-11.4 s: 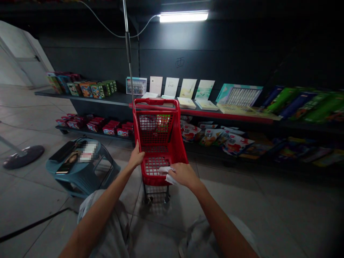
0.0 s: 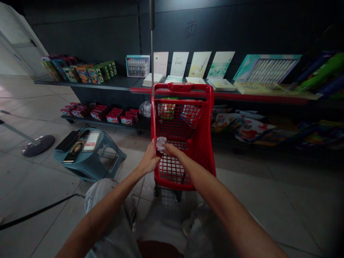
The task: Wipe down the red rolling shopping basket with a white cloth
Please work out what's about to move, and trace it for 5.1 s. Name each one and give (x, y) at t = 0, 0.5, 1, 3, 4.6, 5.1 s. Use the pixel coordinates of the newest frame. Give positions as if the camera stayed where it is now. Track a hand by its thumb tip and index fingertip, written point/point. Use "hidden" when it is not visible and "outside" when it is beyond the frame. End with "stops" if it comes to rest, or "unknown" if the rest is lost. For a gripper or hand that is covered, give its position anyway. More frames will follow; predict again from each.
white cloth: hidden (172, 115) (164, 121) hidden hidden hidden

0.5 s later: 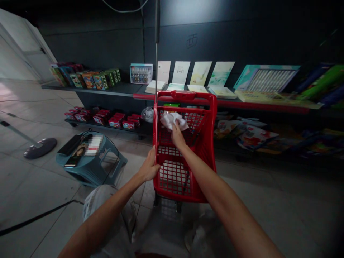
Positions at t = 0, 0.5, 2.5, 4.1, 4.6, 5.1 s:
white cloth: (174, 121) (167, 127) hidden hidden hidden (173, 183)
right hand: (172, 133)/(172, 123) (172, 123)/(170, 119) unknown

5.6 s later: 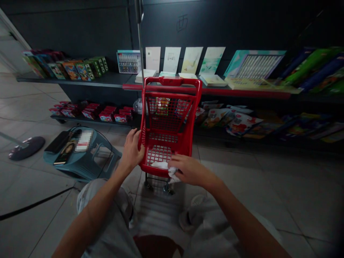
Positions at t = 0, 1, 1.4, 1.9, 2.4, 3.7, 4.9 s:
red rolling shopping basket: (168, 128) (167, 127) (165, 128) (165, 128) (168, 129) (174, 127) (181, 125)
white cloth: (168, 170) (171, 165) (178, 139) (178, 144) (175, 147) (195, 132) (204, 127)
left hand: (144, 148)/(145, 133) (151, 164)/(144, 167) (147, 166)/(138, 167) (143, 161)/(137, 166) (139, 153)/(133, 159) (145, 153)/(140, 153) (141, 140)/(142, 137)
right hand: (174, 171)/(170, 172) (183, 170)/(177, 169) (186, 146)/(180, 144) (182, 147)/(178, 148) (182, 148)/(178, 147) (198, 134)/(195, 130) (207, 133)/(200, 128)

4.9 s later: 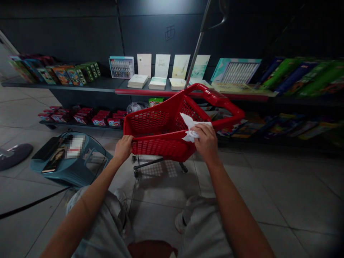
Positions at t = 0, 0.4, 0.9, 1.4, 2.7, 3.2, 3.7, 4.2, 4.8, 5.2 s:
red rolling shopping basket: (172, 128) (173, 127) (175, 127) (177, 127) (184, 127) stops
white cloth: (192, 129) (198, 124) (201, 124) (154, 140) (152, 148) (167, 141) (157, 146) (147, 151) (188, 152) (173, 147)
left hand: (134, 143)/(135, 141) (134, 137)/(135, 132) (136, 136)/(137, 131) (136, 135)/(136, 128) (145, 138)/(145, 132) (144, 134)/(145, 134) (143, 133)/(145, 132) (145, 134)/(146, 132) (144, 141)/(145, 131) (142, 141)/(144, 131)
right hand: (196, 135)/(189, 130) (195, 130)/(194, 127) (196, 130)/(201, 129) (151, 142)/(153, 139) (139, 145)/(142, 143) (174, 142)/(176, 141) unknown

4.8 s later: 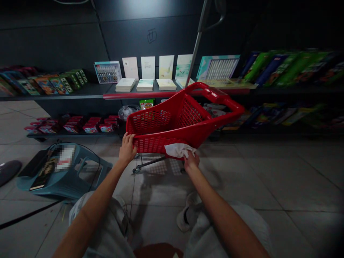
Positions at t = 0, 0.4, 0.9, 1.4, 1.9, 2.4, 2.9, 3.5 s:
red rolling shopping basket: (173, 125) (172, 125) (172, 126) (170, 126) (172, 126) (167, 130) (157, 133) (149, 130)
white cloth: (180, 150) (165, 148) (202, 130) (186, 130) (205, 124) (207, 128) (185, 134) (188, 128)
left hand: (135, 145)/(136, 135) (134, 145)/(134, 135) (134, 145)/(134, 137) (132, 145)/(133, 138) (132, 146)/(135, 139) (124, 145)/(127, 136) (144, 146)/(143, 135) (133, 139)/(131, 135)
right hand: (186, 149)/(190, 151) (173, 144)/(176, 144) (201, 128)/(205, 124) (173, 133)/(170, 131) (196, 124)/(196, 121) (196, 128)/(197, 125) (170, 139)/(168, 136) (185, 130)/(183, 126)

